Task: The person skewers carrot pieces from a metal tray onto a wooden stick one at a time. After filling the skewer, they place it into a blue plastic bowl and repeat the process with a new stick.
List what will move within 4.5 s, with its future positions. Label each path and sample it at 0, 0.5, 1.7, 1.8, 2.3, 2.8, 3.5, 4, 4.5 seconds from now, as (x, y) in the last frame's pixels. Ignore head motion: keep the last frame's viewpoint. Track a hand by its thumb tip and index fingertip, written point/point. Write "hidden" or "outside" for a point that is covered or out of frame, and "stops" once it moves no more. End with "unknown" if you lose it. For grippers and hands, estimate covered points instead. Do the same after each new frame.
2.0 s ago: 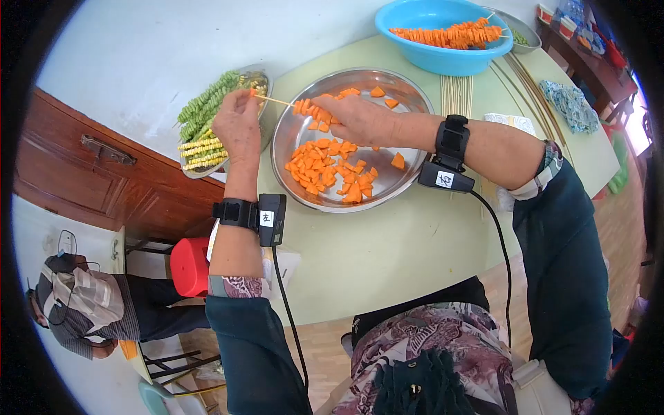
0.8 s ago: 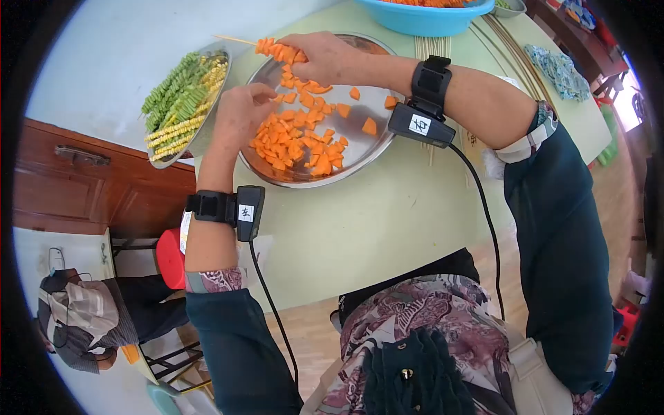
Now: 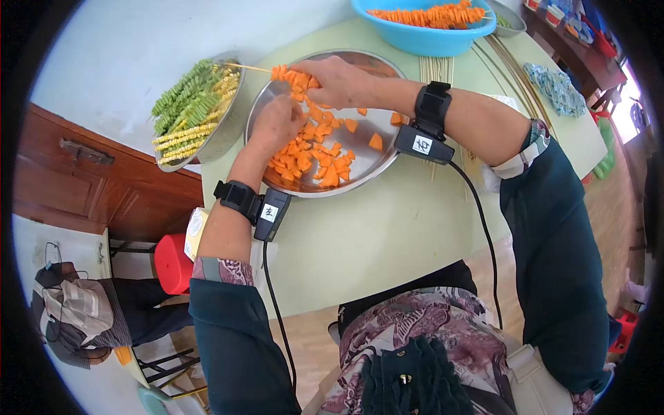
wooden skewer with carrot pieces: (297, 78) (295, 82) (294, 89) (294, 89) (294, 89) (296, 93) (295, 91) (297, 93) (301, 75)
left hand: (303, 118)/(297, 117) (303, 119)/(303, 112) (221, 85)/(218, 81) (221, 85)/(218, 81) (221, 84)/(218, 83) (221, 85)/(219, 83) (218, 83)/(219, 80) (224, 83)/(225, 79) (285, 88)/(286, 81)
right hand: (312, 90)/(292, 67) (309, 93)/(289, 72) (312, 102)/(293, 83) (312, 102)/(293, 83) (312, 102)/(295, 84) (312, 106)/(292, 86) (307, 103)/(287, 82) (312, 106)/(298, 93) (310, 85)/(291, 64)

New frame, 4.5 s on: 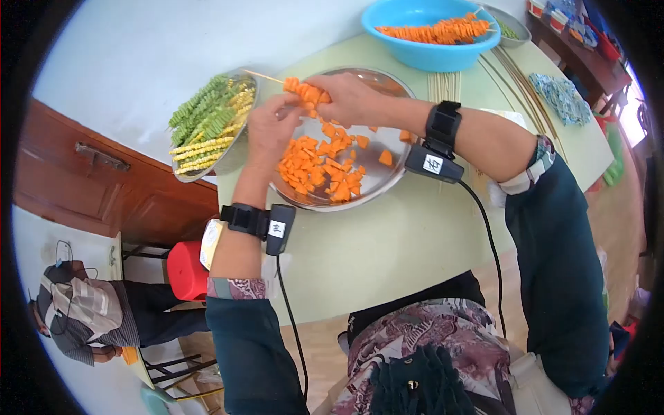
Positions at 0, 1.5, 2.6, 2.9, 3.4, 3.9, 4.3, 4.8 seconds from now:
triangular carrot piece: (386, 158) (386, 158) (386, 158) (386, 158) (386, 158) (332, 131) (289, 113) (244, 97)
left hand: (297, 106)/(299, 99) (293, 166)/(305, 151) (289, 121)/(288, 108) (294, 123)/(292, 112) (343, 156)/(356, 146) (361, 173)/(371, 167) (331, 137)/(329, 132) (245, 100)/(243, 94)
right hand: (322, 104)/(303, 83) (330, 116)/(312, 92) (332, 108)/(312, 86) (332, 106)/(312, 86) (330, 104)/(307, 85) (330, 107)/(307, 87) (331, 103)/(314, 82) (330, 114)/(314, 96)

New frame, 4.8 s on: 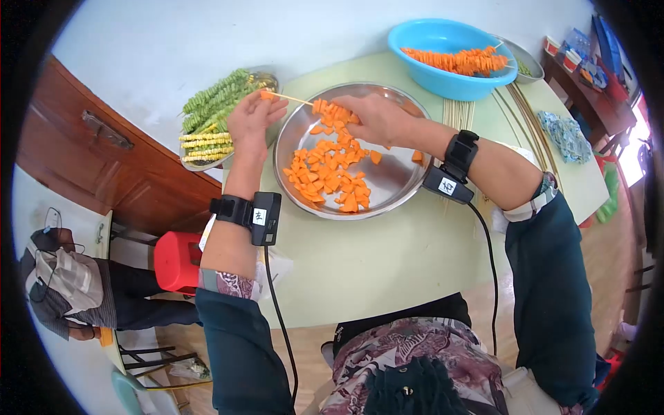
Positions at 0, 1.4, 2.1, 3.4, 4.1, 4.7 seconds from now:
wooden skewer with carrot pieces: (337, 111) (339, 116) (337, 118) (344, 119) (358, 100) (351, 111)
triangular carrot piece: (267, 94) (266, 96) (271, 94) (323, 112) hidden hidden
left hand: (268, 98)/(266, 91) (268, 99)/(269, 96) (270, 97)/(273, 92) (315, 115)/(320, 104) (321, 139)/(325, 117) (330, 145)/(338, 129)
right hand: (350, 125)/(337, 105) (353, 130)/(340, 110) (350, 138)/(339, 125) (355, 131)/(346, 116) (366, 112)/(362, 99) (357, 129)/(349, 116)

